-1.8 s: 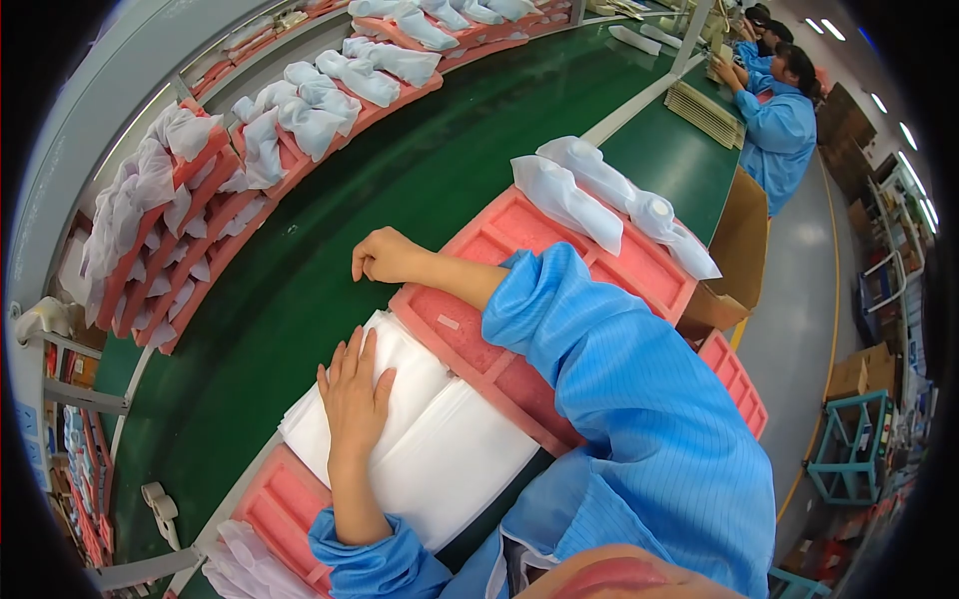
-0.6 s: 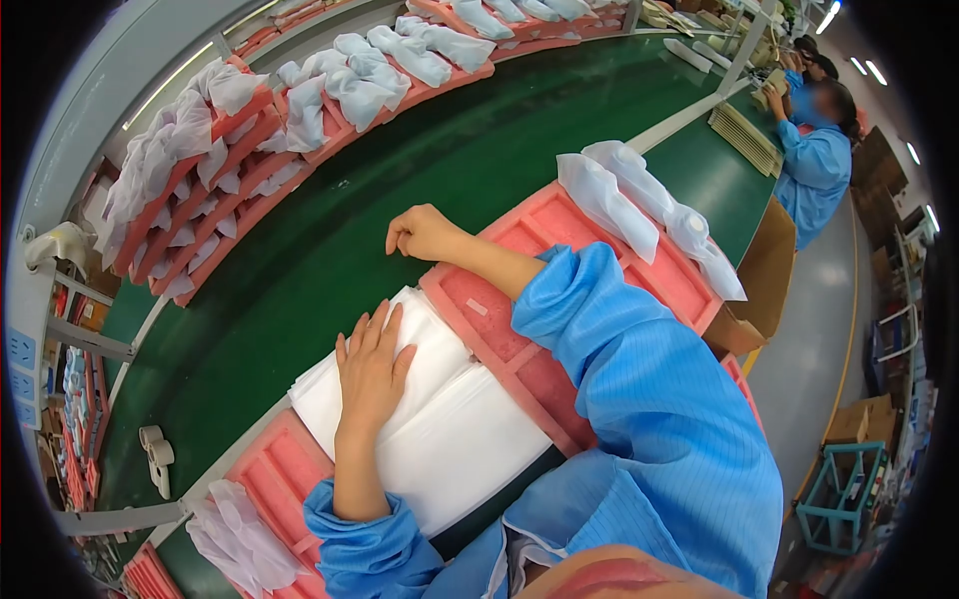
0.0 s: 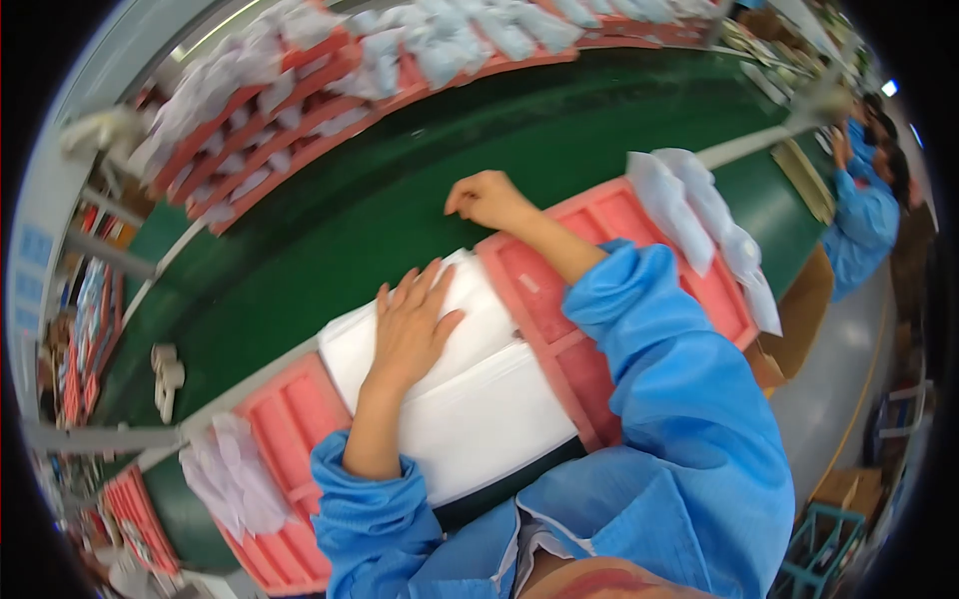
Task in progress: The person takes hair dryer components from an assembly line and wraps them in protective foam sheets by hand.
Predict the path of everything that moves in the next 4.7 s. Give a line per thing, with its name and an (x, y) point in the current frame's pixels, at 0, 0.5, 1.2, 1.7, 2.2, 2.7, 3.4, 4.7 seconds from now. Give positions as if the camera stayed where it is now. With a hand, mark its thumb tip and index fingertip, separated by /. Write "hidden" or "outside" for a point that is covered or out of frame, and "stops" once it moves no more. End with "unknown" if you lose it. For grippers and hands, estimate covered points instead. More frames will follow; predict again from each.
cream hair dryer body: (169, 385) (169, 385) (169, 385) (169, 371) (294, 280) (411, 220) (471, 179) (394, 249)
white foam sleeve: (427, 322) (427, 322) (427, 322) (427, 322) (427, 322) (427, 322) (420, 320) (392, 261)
left hand: (455, 313)/(448, 270) (454, 314)/(441, 272) (197, 243)/(162, 240) (190, 350)/(166, 361) (301, 281)/(269, 259) (472, 302)/(450, 280) (394, 276)/(395, 276) (403, 284)/(371, 234)
right hand: (463, 203)/(449, 205) (466, 203)/(453, 209) (471, 202)/(453, 207) (471, 204)/(454, 210) (429, 223)/(407, 191) (423, 241)/(412, 193) (503, 197)/(463, 124) (391, 286)/(371, 219)

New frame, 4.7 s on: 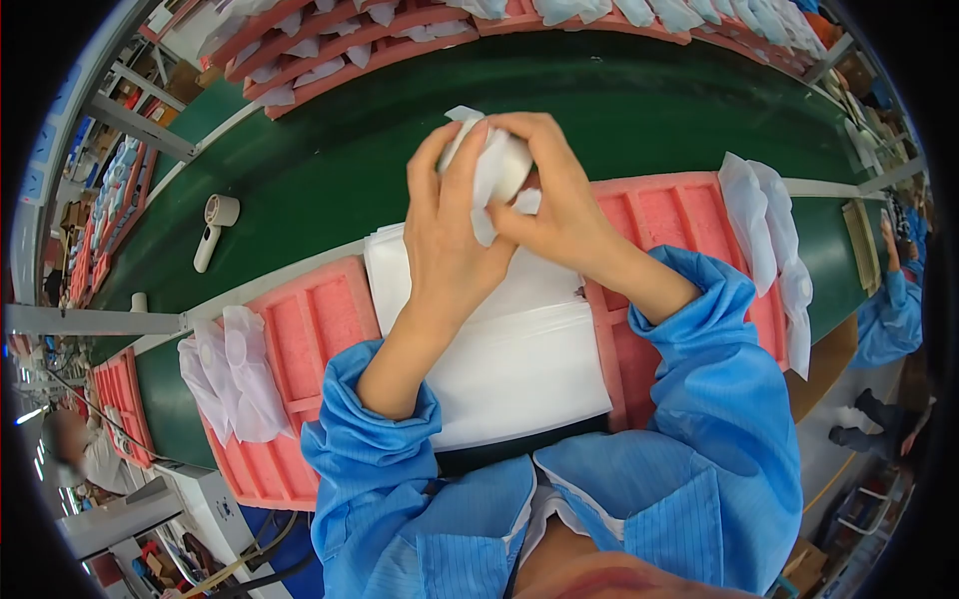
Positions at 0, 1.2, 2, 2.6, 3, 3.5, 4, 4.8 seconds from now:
cream hair dryer body: (494, 165) (464, 168) (662, 103) stops
cream hair dryer body: (216, 225) (216, 225) (300, 177) (513, 148) (540, 129) (524, 190) (477, 194) (456, 145)
white foam sleeve: (487, 177) (456, 165) (660, 105) stops
white foam sleeve: hidden (456, 270) (456, 270) (456, 270) (491, 269) (433, 193) (466, 185) (465, 134)
left hand: (503, 203)/(494, 136) (355, 156)/(350, 160) (325, 167)/(297, 154) (557, 259)/(536, 240) (533, 242)/(525, 240) (440, 178)/(446, 180) (520, 243)/(524, 233) (426, 198)/(368, 152)
right hand: (490, 202)/(492, 122) (489, 217)/(483, 192) (538, 144)/(528, 101) (516, 171)/(515, 119) (547, 155)/(538, 100) (544, 221)/(507, 159) (499, 218)/(468, 130) (489, 211)/(479, 158)

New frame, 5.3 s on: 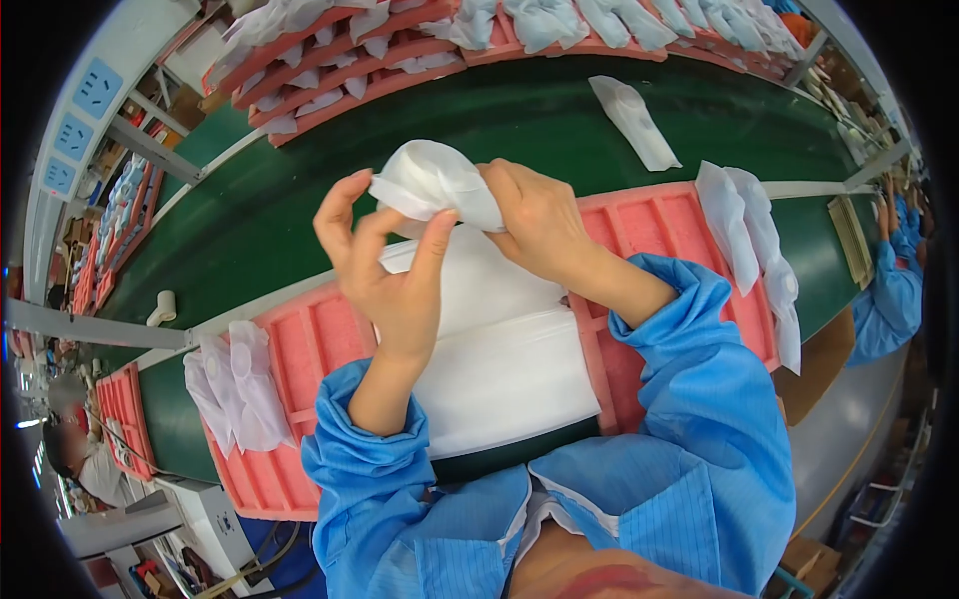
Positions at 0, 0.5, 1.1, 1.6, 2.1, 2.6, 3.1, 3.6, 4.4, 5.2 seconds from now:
cream hair dryer body: (437, 189) (437, 201) (620, 120) stops
cream hair dryer body: (162, 308) (162, 308) (162, 308) (162, 308) (162, 308) (156, 306) (196, 253) (483, 198) (527, 149) (491, 190)
white foam sleeve: (437, 183) (437, 196) (620, 122) stops
white foam sleeve: (477, 282) (477, 282) (477, 282) (477, 282) (477, 282) (477, 282) (477, 282) (477, 282) (480, 279) (409, 211)
left hand: (453, 216)/(409, 193) (370, 184)/(356, 184) (495, 254)/(482, 252) (487, 278)/(474, 264) (181, 281)/(162, 275) (193, 287)/(172, 290) (230, 233)/(208, 234) (477, 187)/(449, 158) (517, 250)/(508, 248) (397, 194)/(414, 198)
right hand: (483, 216)/(479, 180) (475, 247)/(459, 210) (545, 143)/(529, 122) (537, 157)/(522, 156) (539, 157)/(525, 157) (537, 164)/(522, 165) (535, 162)/(519, 162) (495, 206)/(459, 164) (533, 166)/(528, 123) (508, 218)/(475, 165)

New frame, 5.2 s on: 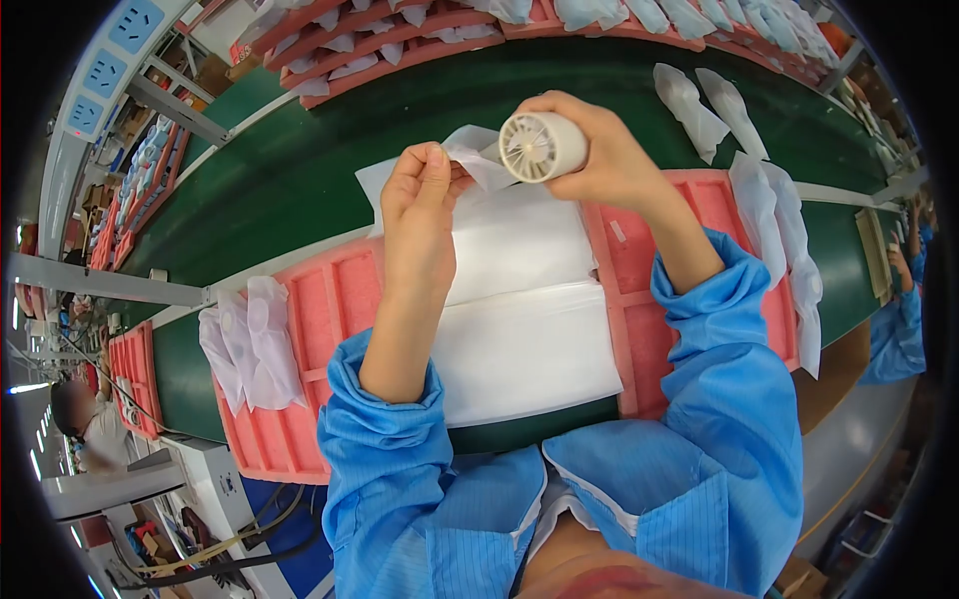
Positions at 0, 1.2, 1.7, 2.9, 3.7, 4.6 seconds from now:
cream hair dryer body: (536, 147) (461, 163) (468, 139) (616, 91) (672, 98) (672, 98)
white foam sleeve: (447, 168) (432, 154) (484, 128) (608, 85) (672, 98) (672, 98)
left hand: (438, 145)/(455, 151) (510, 193)/(441, 105) (452, 171)/(416, 117) (528, 194)/(519, 199) (544, 223)/(536, 224) (540, 224)/(534, 225)
right hand: (550, 180)/(520, 124) (515, 212)/(513, 93) (531, 166)/(525, 130) (625, 109)/(628, 85) (750, 289)/(782, 247) (725, 277)/(763, 216)

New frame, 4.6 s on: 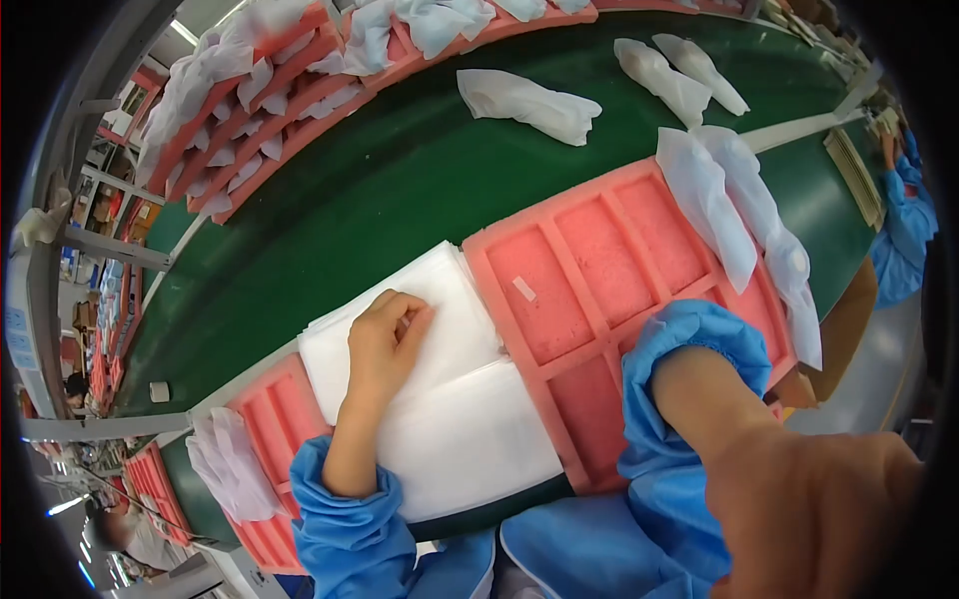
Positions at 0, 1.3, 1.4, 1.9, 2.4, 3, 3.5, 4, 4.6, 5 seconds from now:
right hand: (570, 439)/(555, 419) (629, 553)/outside (624, 557)/outside (608, 575)/outside unknown

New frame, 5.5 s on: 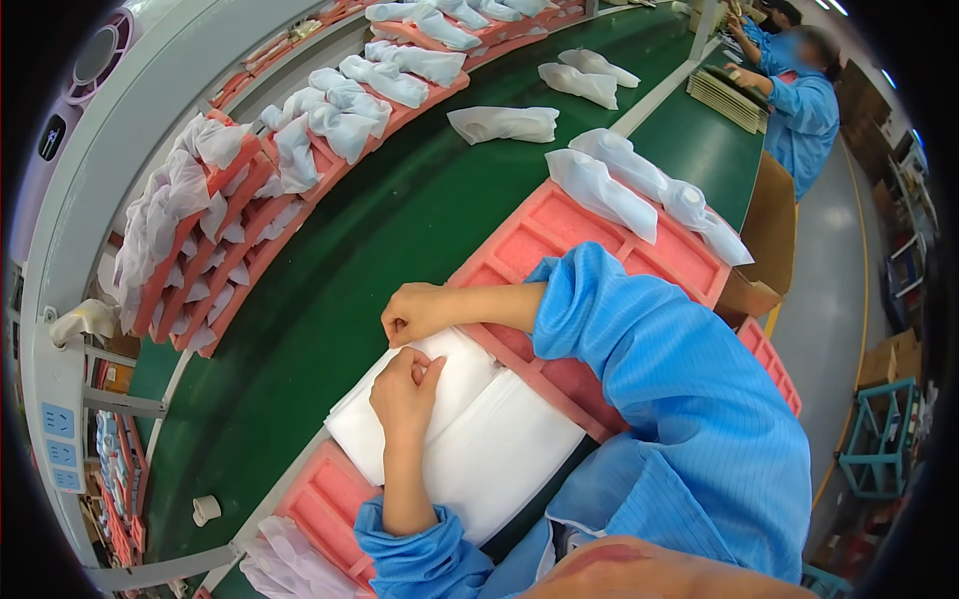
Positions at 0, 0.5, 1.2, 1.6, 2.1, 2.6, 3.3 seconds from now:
cream hair dryer body: (205, 509) (205, 509) (205, 509) (205, 509) (206, 495) (352, 330) (378, 267)
left hand: (440, 363)/(423, 372) (440, 362)/(423, 372) (433, 373)/(417, 371) (205, 411)/(186, 417) (229, 475)/(207, 468) (361, 344)/(330, 301) (454, 353)/(435, 350)
right hand: (398, 345)/(401, 340) (398, 344)/(401, 340) (396, 341)/(392, 338) (391, 343)/(391, 339) (393, 340)/(392, 338) (373, 340)/(340, 292) (392, 282)/(374, 240)

